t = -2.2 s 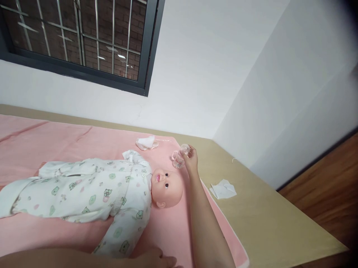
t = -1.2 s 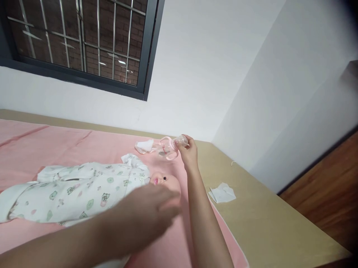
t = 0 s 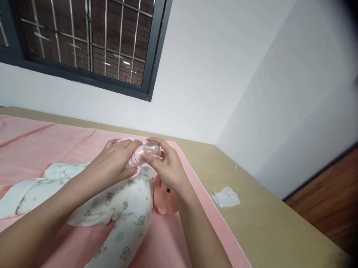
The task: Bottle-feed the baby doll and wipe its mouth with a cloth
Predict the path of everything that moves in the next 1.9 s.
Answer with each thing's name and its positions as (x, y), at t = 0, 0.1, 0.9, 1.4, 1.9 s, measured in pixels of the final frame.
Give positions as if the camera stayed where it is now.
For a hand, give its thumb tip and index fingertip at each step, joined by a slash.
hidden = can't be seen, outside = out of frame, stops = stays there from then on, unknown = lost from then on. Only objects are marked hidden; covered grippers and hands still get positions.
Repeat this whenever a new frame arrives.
baby bottle with pink handles: (134, 159) (134, 159) (124, 146) (106, 144) (100, 145)
clear bottle cap: (152, 151) (152, 151) (184, 142) (182, 164) (183, 167)
left hand: (134, 164)/(141, 153) (136, 163)/(143, 152) (122, 154)/(124, 144) (106, 148)/(106, 139) (101, 146)/(96, 138)
right hand: (140, 153)/(145, 141) (140, 152)/(146, 140) (179, 142)/(184, 133) (179, 161)/(185, 158) (186, 160)/(188, 161)

